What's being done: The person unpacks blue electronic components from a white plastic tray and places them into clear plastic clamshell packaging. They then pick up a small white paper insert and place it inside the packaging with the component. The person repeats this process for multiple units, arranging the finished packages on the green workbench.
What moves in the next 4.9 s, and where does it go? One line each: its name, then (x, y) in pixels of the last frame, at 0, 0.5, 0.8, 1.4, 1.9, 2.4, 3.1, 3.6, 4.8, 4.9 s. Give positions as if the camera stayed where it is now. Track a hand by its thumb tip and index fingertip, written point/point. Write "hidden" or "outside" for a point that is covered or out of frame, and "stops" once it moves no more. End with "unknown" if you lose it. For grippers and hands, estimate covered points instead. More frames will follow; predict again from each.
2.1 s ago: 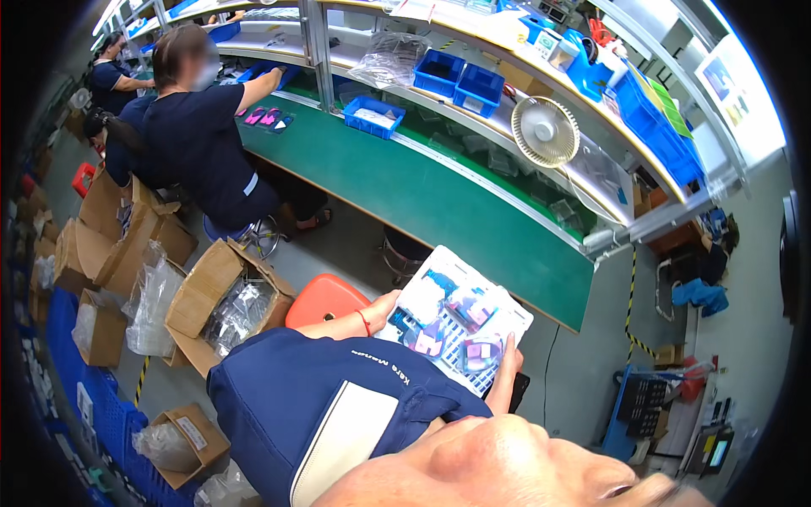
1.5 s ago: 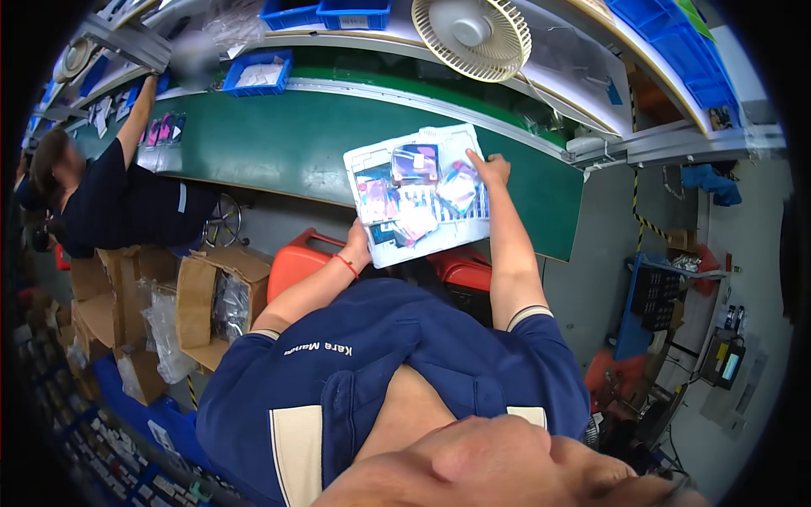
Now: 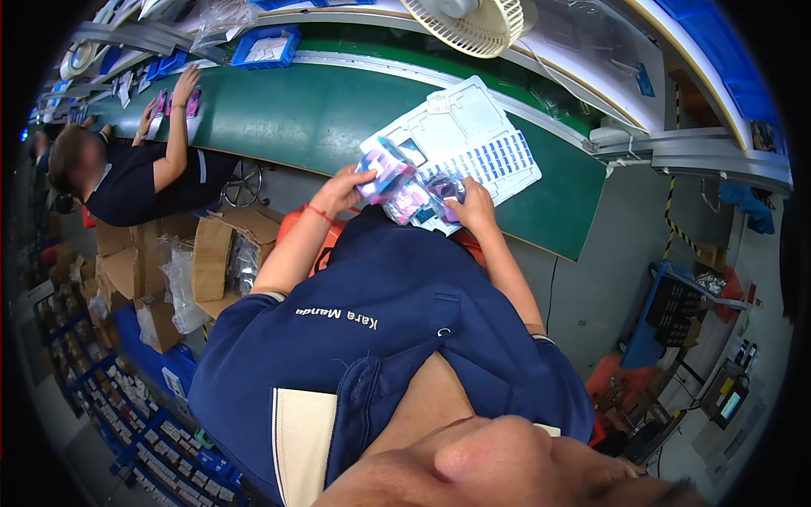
white plastic tray: (456, 152) (456, 152) (456, 152) (456, 152) (456, 152) (456, 152) (456, 152) (456, 152) (448, 164) (442, 165)
sheet of blue and white labels: (484, 162) (484, 162) (484, 162) (484, 162) (487, 165) (488, 176) (310, 111) (296, 105) (273, 104) (274, 104)
bagged stack of pink and blue components: (384, 169) (381, 187) (329, 145) (220, 112) (225, 110) (213, 106) stops
bunch of bagged purple components: (433, 195) (406, 199) (344, 147) (240, 103) stops
left hand: (374, 170)/(383, 166) (372, 182)/(389, 181) (314, 144)/(339, 136) (216, 111)/(213, 112) (217, 115)/(207, 124) (283, 87)/(283, 82) (305, 122)/(318, 120) (296, 116)/(312, 111) (263, 103)/(254, 92) (266, 104)/(256, 94)
right hand: (448, 203)/(462, 185) (410, 207)/(425, 192) (367, 157)/(377, 144) (257, 101)/(278, 88) (445, 141)/(467, 141) (488, 173)/(503, 180) (349, 98)/(352, 92) (337, 99)/(339, 92) (460, 221)/(459, 231) (434, 216)/(415, 213)

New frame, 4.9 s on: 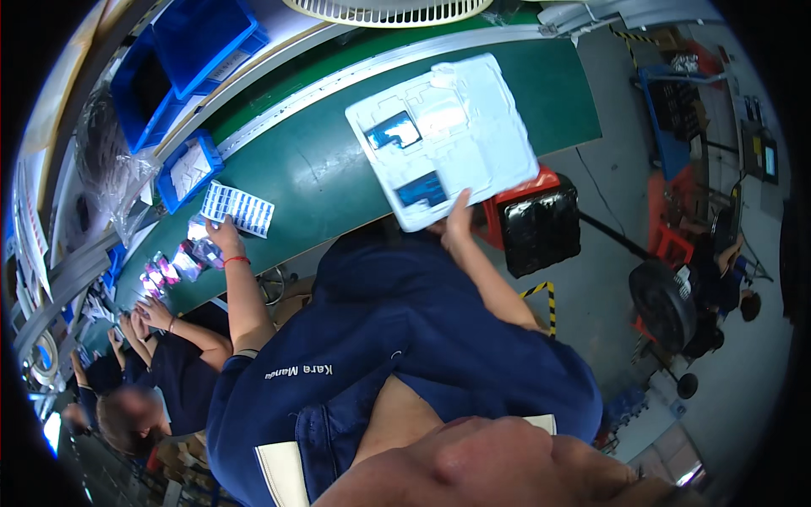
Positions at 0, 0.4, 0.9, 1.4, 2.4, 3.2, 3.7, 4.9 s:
white plastic tray: (442, 139) (446, 136) (441, 136) (446, 133) (552, 101) (561, 84) stops
left hand: (228, 215)/(211, 214) (233, 222)/(213, 228) (256, 217)/(229, 232) unknown
right hand: (467, 186)/(444, 194) (478, 156)/(489, 138) (494, 112)/(499, 93) (503, 117)/(501, 100) (605, 142)/(609, 135) (385, 223)/(386, 215) (391, 218)/(393, 211) (406, 191)/(408, 179)

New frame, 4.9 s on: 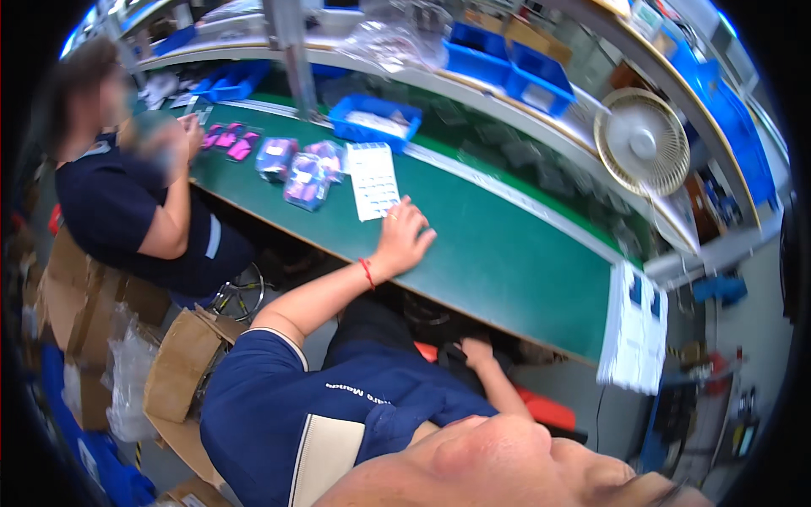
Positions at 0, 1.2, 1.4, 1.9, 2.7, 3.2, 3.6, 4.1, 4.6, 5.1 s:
stack of clear plastic clamshells: hidden hidden hidden hidden (533, 200) (533, 200) (533, 200) (534, 197) (548, 237) (552, 242)
left hand: (431, 234)/(423, 225) (359, 338)/(424, 316) (506, 244)/(509, 222) (501, 253)/(505, 229) (498, 244)/(503, 226) (500, 242)/(503, 223) (504, 239)/(505, 223) (495, 238)/(499, 226) stops
right hand: (454, 346)/(462, 340) (602, 249)/(611, 243) (610, 211)/(620, 210) (609, 182)/(624, 182) (594, 197)/(606, 199) (585, 221)/(601, 215) (570, 227)/(597, 218) (518, 218)/(538, 200) (554, 258)/(569, 240) (546, 271)/(565, 246)

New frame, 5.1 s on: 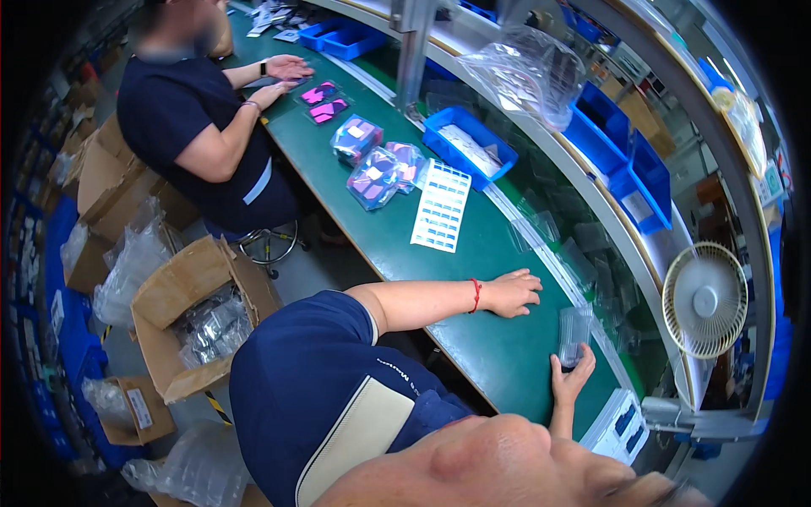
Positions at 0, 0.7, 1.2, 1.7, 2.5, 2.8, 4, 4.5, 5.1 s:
stack of clear plastic clamshells: (575, 336) (562, 315) (554, 320) (545, 321) (548, 290) (550, 285) (550, 285) (550, 285) (547, 277)
clear plastic clamshell: hidden hidden hidden (575, 359) (583, 386) stops
clear plastic clamshell: hidden hidden hidden hidden (548, 329) (544, 333) (570, 372) stops
clear plastic clamshell: hidden hidden hidden hidden hidden hidden (531, 333) (502, 343) (509, 344)
left hand: (523, 313)/(536, 302) (548, 315)/(547, 306) (544, 314)/(536, 311) (535, 311)/(529, 314) (540, 297)/(537, 290) (543, 318)/(539, 320) (535, 313)/(530, 315) (507, 314)/(499, 318) (534, 270)/(533, 265)
right hand: (556, 359)/(585, 345) (538, 326)/(584, 316) (551, 333)/(568, 320) (564, 361)/(580, 363) (543, 331)/(558, 319) (535, 327)/(554, 318) (533, 327)/(548, 311) (524, 311)/(553, 312) (531, 280)/(562, 266)

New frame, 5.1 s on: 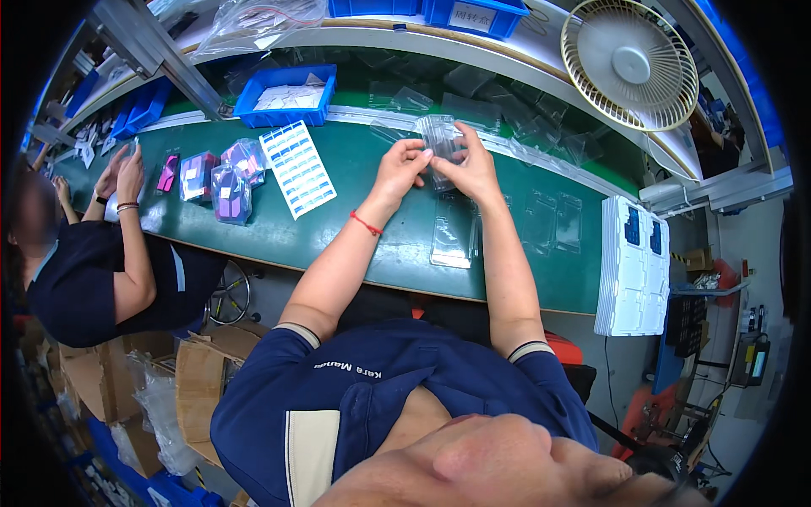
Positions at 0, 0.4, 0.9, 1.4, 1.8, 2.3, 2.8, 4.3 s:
stack of clear plastic clamshells: (441, 150) (451, 155) (451, 152) (449, 153) (455, 150) (479, 143) (473, 141) (477, 148)
left hand: (429, 151)/(427, 146) (446, 148)/(442, 146) (445, 138)/(445, 140) (438, 138)/(442, 140) (443, 141)/(445, 142) (317, 97)/(309, 82) (244, 85)/(241, 85) (197, 172)/(200, 160)
right hand: (432, 162)/(458, 126) (444, 166)/(467, 131) (451, 160)/(471, 129) (449, 163)/(471, 130) (450, 163)/(474, 126) (473, 153)/(500, 131) (463, 161)/(476, 147) (212, 173)/(202, 144)

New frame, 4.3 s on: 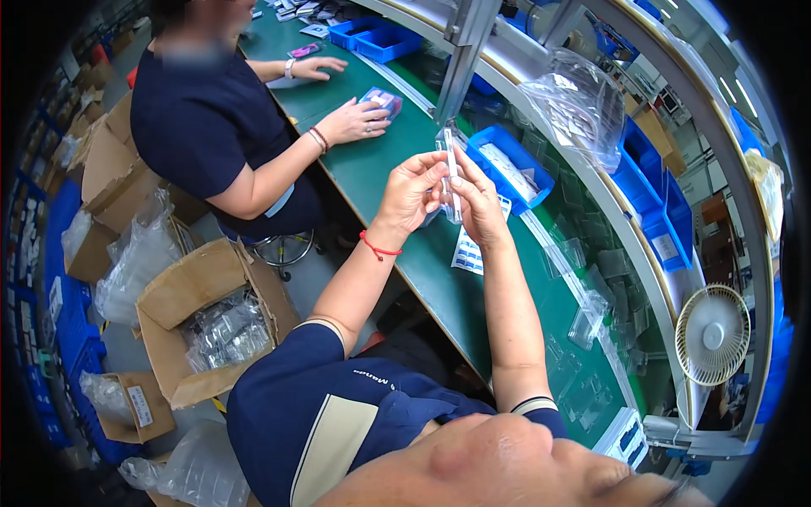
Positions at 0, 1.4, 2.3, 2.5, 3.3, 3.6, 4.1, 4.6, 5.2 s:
clear plastic clamshell: (451, 175) (425, 129) (437, 141) (440, 151) (405, 89) (417, 101) stops
left hand: (439, 163)/(445, 156) (415, 143)/(419, 147) (419, 145)/(422, 152) (433, 154)/(428, 159) (418, 85)/(398, 64) (475, 121)/(476, 115) (478, 106)/(475, 97) (474, 92)/(480, 93) (475, 140)/(475, 135)
right hand: (452, 178)/(451, 144) (415, 160)/(426, 114) (427, 163)/(446, 127) (430, 181)/(456, 140) (541, 330)/(561, 313) (530, 318)/(543, 304) (525, 322)/(536, 310) (521, 317)/(530, 305) (510, 289)/(519, 270)

